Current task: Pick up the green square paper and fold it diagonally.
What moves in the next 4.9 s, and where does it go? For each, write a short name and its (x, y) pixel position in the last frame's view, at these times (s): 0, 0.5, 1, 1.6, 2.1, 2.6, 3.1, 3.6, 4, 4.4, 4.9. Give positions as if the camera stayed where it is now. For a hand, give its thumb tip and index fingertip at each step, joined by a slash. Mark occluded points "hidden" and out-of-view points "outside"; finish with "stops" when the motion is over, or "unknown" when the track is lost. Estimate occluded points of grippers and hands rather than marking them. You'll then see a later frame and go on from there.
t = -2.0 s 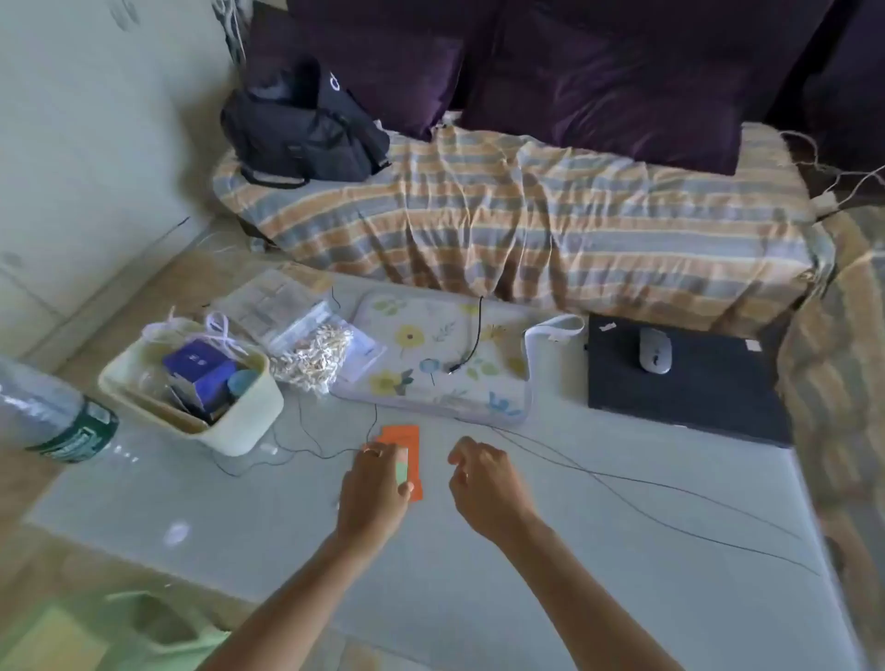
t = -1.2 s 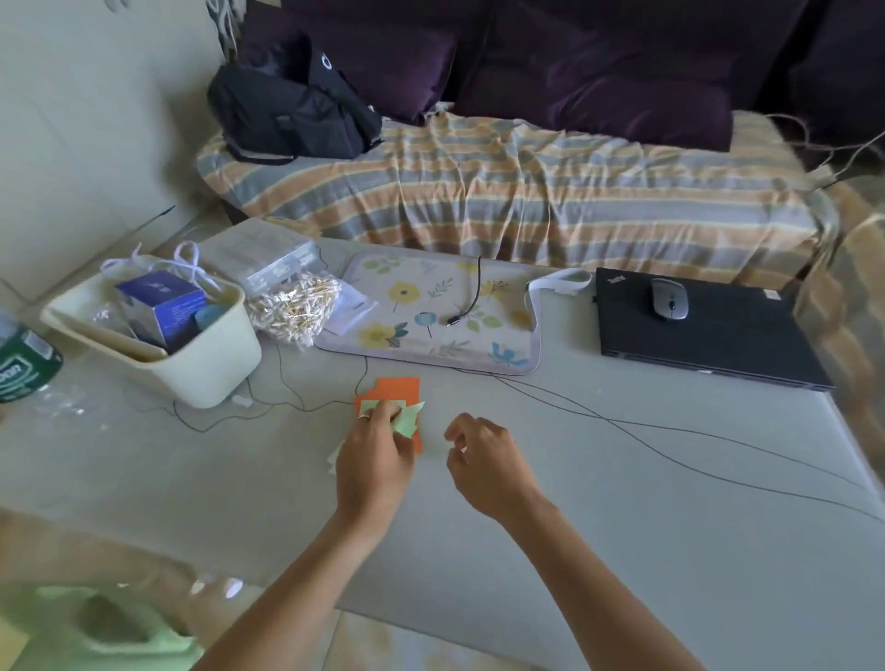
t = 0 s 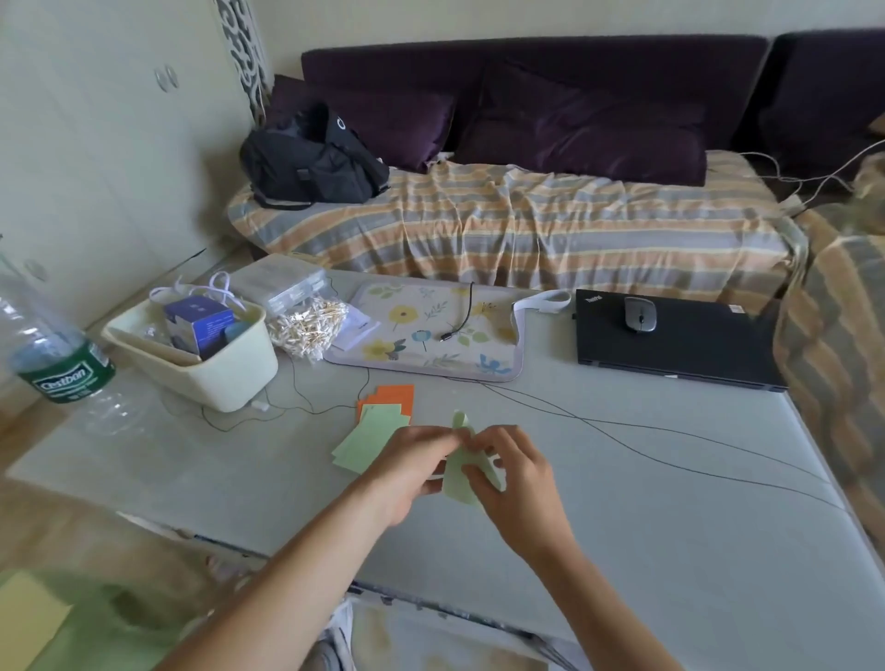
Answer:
light green square paper: (466, 469) (454, 469) (477, 458) (487, 453) (467, 436) (464, 426) (457, 421) (456, 417) (456, 410) (459, 413) (460, 419)
stack of green and orange papers: (375, 430) (373, 430) (418, 441) (441, 457) stops
left hand: (466, 435)/(475, 446) (434, 424)/(422, 422) (450, 453)/(439, 423) (490, 436)/(475, 424) (469, 421)/(475, 401) (464, 408)/(476, 396) (460, 403)/(469, 391) (459, 398)/(464, 390) (453, 395)/(460, 383) (460, 392)/(463, 385) (463, 400)/(467, 393)
right hand: (476, 470)/(473, 452) (466, 448)/(464, 443) (490, 439)/(487, 435) (493, 433)/(492, 430) (493, 418)/(493, 426) (491, 409)/(494, 417) (494, 404)/(491, 412) (496, 404)/(495, 409) (499, 400)/(497, 406) (502, 400)/(498, 405) (487, 408)/(486, 406)

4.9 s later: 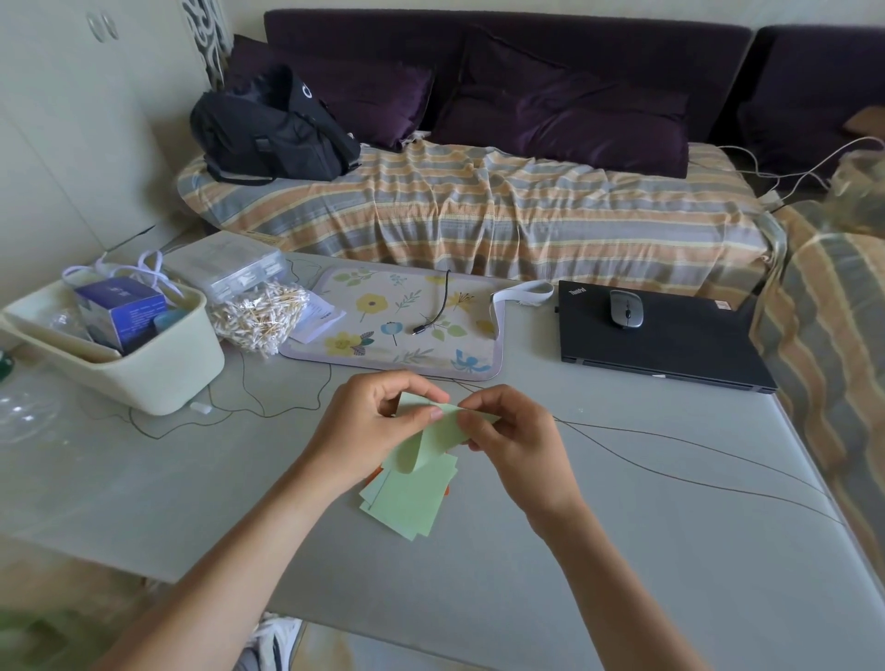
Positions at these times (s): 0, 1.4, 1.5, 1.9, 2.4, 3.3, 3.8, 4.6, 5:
light green square paper: (433, 432) (432, 428) (433, 430) (434, 444) (447, 444) (451, 438) (445, 433) (437, 425) (430, 417)
left hand: (437, 409)/(441, 400) (436, 401)/(439, 394) (436, 404)/(439, 399) (447, 417)/(445, 414) (444, 419)/(443, 411) (442, 414)/(444, 411) (436, 408)/(437, 402) (425, 399)/(427, 395) (418, 392)/(418, 388)
right hand: (465, 417)/(463, 416) (462, 409)/(458, 405) (462, 409)/(460, 409) (458, 418)/(458, 427) (471, 407)/(468, 417) (480, 399)/(466, 415) (466, 405)/(461, 425) (445, 422)/(448, 440) (442, 429)/(440, 442)

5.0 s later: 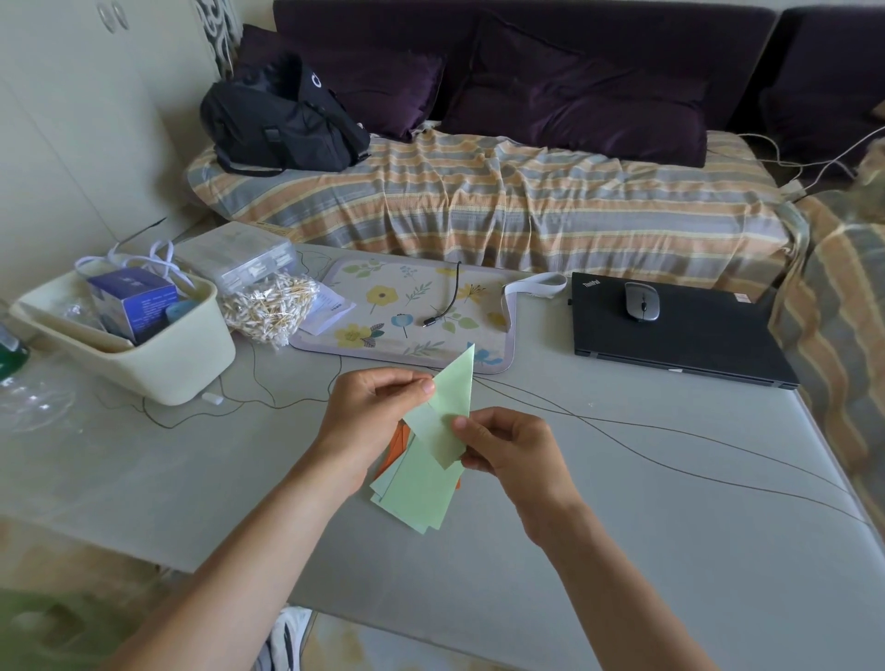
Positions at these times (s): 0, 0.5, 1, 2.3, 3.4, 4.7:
light green square paper: (442, 410) (430, 446) (447, 468) (441, 450) (452, 414) (456, 437)
left hand: (430, 385)/(431, 380) (441, 391)/(437, 399) (459, 399)/(453, 407) (419, 384)/(410, 375) (428, 397)/(429, 395) (450, 410)/(447, 395)
right hand: (455, 422)/(452, 435) (449, 450)/(451, 457) (455, 418)/(458, 434) (463, 438)/(467, 450) (472, 422)/(470, 403) (466, 412)/(453, 429)

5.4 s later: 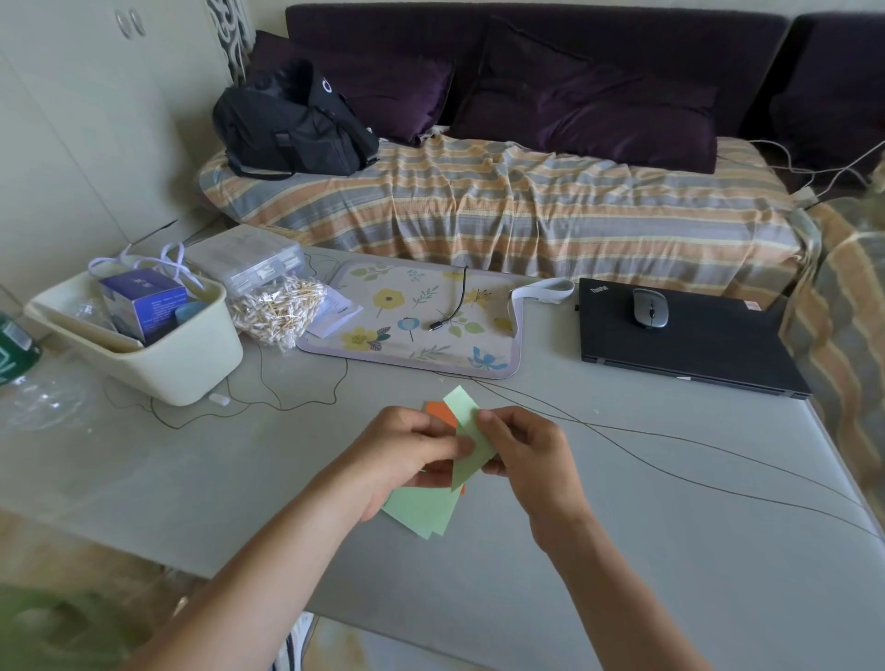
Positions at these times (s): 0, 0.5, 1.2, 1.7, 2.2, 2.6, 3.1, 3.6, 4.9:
light green square paper: (469, 436) (461, 442) (461, 461) (457, 453) (450, 440) (459, 455) (462, 450) (464, 455) (469, 454)
left hand: (470, 445)/(466, 445) (459, 406)/(460, 418) (459, 408)/(457, 414) (452, 401)/(450, 406) (437, 390)/(437, 395) (462, 415)/(438, 413) (459, 412)/(444, 404) (466, 406)/(462, 407) (463, 449)/(462, 433)
right hand: (482, 418)/(474, 430) (464, 427)/(464, 442) (475, 423)/(468, 439) (473, 419)/(464, 431) (477, 428)/(470, 437) (467, 422)/(465, 426) (473, 421)/(467, 426) (473, 419)/(467, 424) (490, 411)/(491, 408)

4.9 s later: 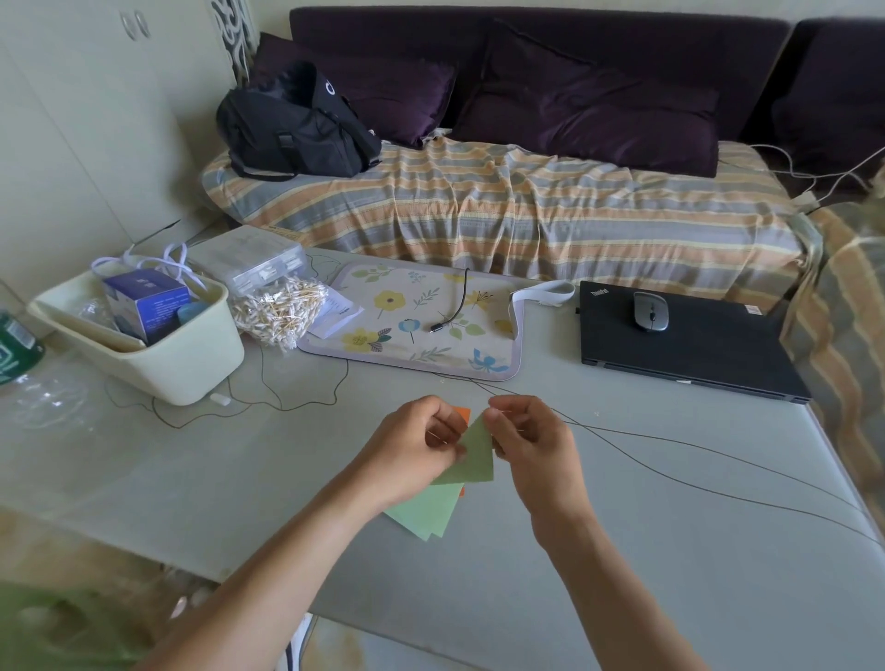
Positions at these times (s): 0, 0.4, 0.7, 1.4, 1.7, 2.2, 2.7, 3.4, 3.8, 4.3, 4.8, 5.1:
light green square paper: (469, 455) (468, 433) (467, 435) (468, 455) (463, 480) (465, 479) (463, 475) (453, 447) (461, 456) (474, 483) (467, 482) (475, 482)
left hand: (462, 450)/(462, 434) (473, 431)/(453, 416) (457, 428)/(446, 416) (477, 427)/(459, 428) (459, 434)/(463, 435) (437, 422)/(457, 431) (451, 430)/(452, 430) (455, 441)/(459, 444) (452, 419)/(455, 416) (442, 442)/(448, 453) (422, 442)/(444, 448) (440, 438)/(452, 446)
right hand: (490, 413)/(490, 409) (468, 424)/(479, 417) (497, 432)/(474, 417) (479, 420)/(475, 425) (469, 438)/(469, 441) (465, 435)/(459, 437) (472, 431)/(463, 441) (476, 438)/(470, 445) (484, 442)/(478, 449) (469, 448)/(470, 456) (463, 443)/(462, 452) (470, 445)/(472, 453)

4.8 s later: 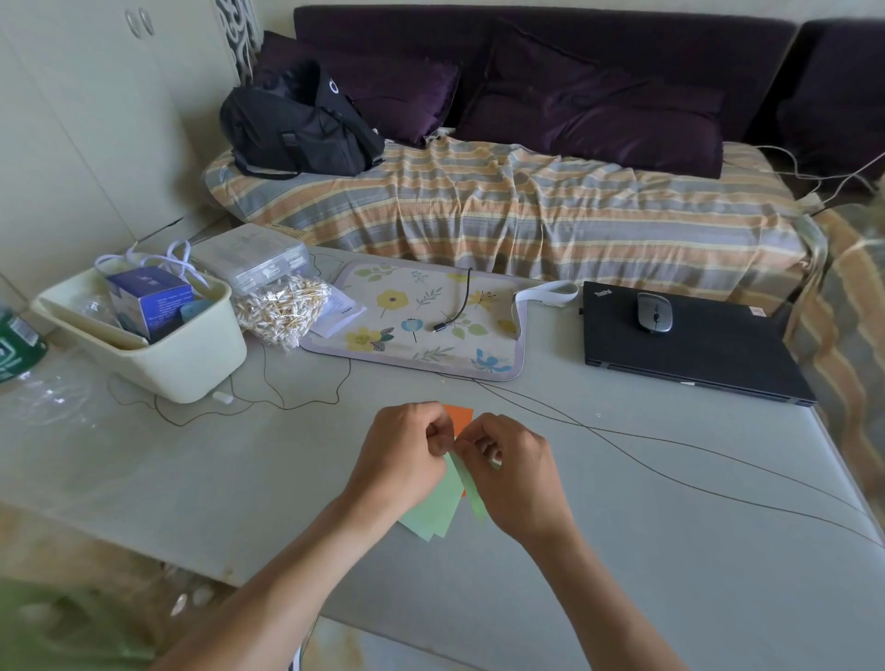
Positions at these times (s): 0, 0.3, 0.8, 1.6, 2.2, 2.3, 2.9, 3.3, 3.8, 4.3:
light green square paper: (470, 483) (478, 483) (478, 480) (466, 468) (470, 473) (471, 478) (461, 462) (454, 448) (465, 470) (469, 480)
left hand: (426, 442)/(448, 448) (444, 439)/(456, 446) (454, 438)/(458, 448) (441, 433)/(451, 442) (450, 439)/(456, 448) (453, 445)/(458, 451) (445, 437)/(446, 447) (435, 400)/(439, 427) (452, 436)/(453, 438) (449, 436)/(457, 447)
right hand: (466, 444)/(466, 452) (474, 445)/(475, 454) (475, 442)/(476, 453) (476, 441)/(474, 451) (480, 444)/(478, 455) (474, 447)/(472, 456) (480, 449)/(472, 432) (458, 447)/(462, 451) (469, 444)/(469, 454) (468, 448)/(469, 458)

